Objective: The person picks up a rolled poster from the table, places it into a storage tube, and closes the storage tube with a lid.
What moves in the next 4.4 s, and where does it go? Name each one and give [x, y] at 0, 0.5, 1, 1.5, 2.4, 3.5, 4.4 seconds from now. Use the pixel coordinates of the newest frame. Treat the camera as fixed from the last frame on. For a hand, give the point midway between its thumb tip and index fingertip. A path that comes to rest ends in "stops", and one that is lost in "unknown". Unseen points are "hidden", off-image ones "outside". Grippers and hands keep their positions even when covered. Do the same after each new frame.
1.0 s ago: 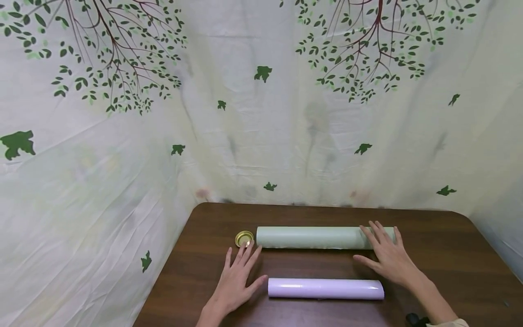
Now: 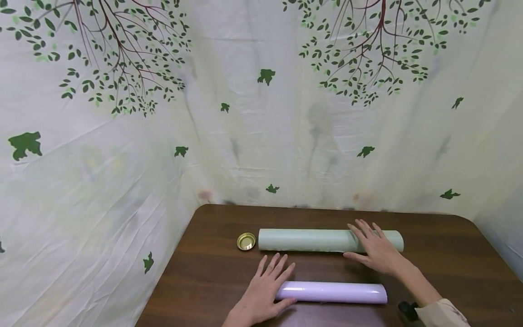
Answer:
rolled lavender-white poster: [330, 292] [330, 292] [332, 293] [328, 296] [288, 281] [254, 253] [262, 252]
pale green storage tube: [330, 240] [330, 240] [330, 240] [330, 242] [367, 245] [412, 266] [395, 260]
left hand: [288, 281] [295, 288] [294, 289] [289, 291] [252, 285] [223, 263] [229, 258]
right hand: [338, 239] [333, 239] [328, 239] [327, 241] [363, 245] [405, 266] [388, 261]

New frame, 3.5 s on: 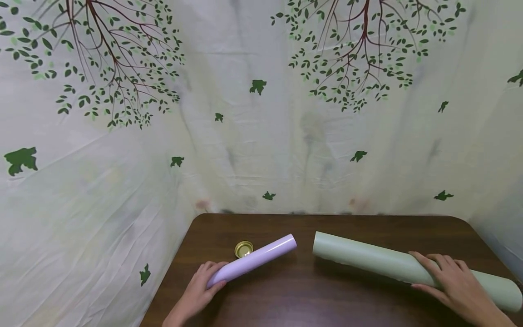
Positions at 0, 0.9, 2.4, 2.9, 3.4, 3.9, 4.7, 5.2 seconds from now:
rolled lavender-white poster: [252, 261] [259, 260] [268, 266] [262, 266] [258, 268] [258, 270] [257, 266] [256, 265]
pale green storage tube: [409, 268] [391, 263] [373, 267] [368, 266] [359, 270] stops
left hand: [221, 272] [226, 267] [236, 267] [243, 266] [251, 267] [256, 268] [239, 251] [233, 256]
right hand: [402, 268] [385, 265] [368, 265] [363, 267] [355, 271] [353, 273] [357, 274] [356, 271]

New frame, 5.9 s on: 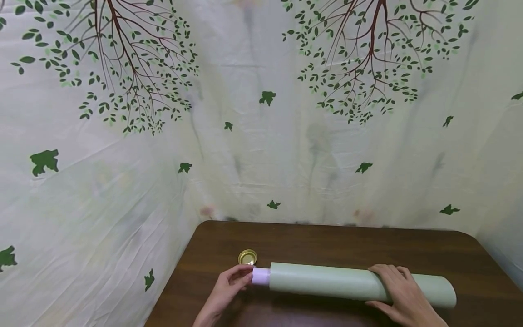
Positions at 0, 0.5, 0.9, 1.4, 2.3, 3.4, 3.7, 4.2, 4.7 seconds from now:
pale green storage tube: [360, 284] [358, 284] [357, 284] [355, 286] [367, 286] [367, 284] [368, 281] [370, 276] [365, 271]
round gold lid: [248, 258] [248, 258] [248, 258] [248, 258] [248, 258] [250, 257] [251, 252] [250, 245] [259, 244]
left hand: [246, 272] [248, 274] [254, 279] [257, 282] [229, 270] [246, 256] [247, 252] [248, 243] [254, 244]
right hand: [358, 285] [356, 284] [355, 285] [353, 286] [364, 286] [364, 285] [364, 283] [367, 277] [361, 273]

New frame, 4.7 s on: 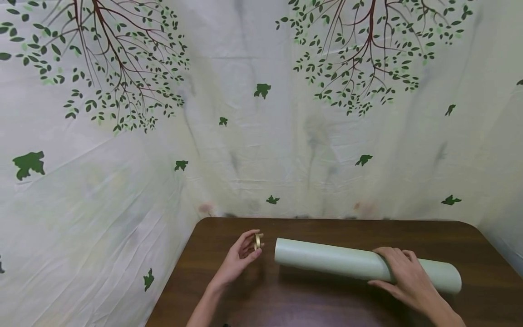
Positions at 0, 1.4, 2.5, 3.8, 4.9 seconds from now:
pale green storage tube: [365, 265] [357, 266] [358, 267] [362, 276] [357, 276]
round gold lid: [257, 242] [266, 257] [265, 251] hidden hidden
left hand: [253, 240] [259, 256] [261, 248] [262, 260] [260, 264]
right hand: [362, 267] [355, 268] [354, 268] [356, 274] [352, 274]

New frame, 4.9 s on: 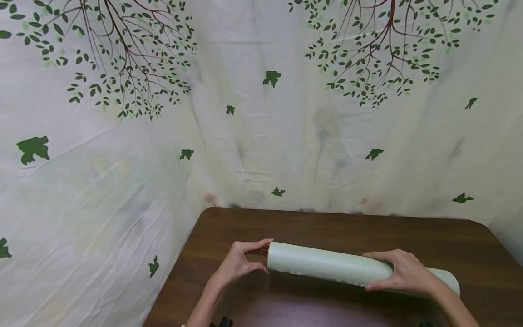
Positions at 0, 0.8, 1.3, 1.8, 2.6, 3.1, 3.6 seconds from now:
pale green storage tube: [362, 271] [356, 263] [351, 263] [342, 262] [337, 265] [333, 267] [334, 269]
right hand: [357, 269] [351, 262] [348, 263] [338, 262] [332, 263] [329, 263] [328, 265]

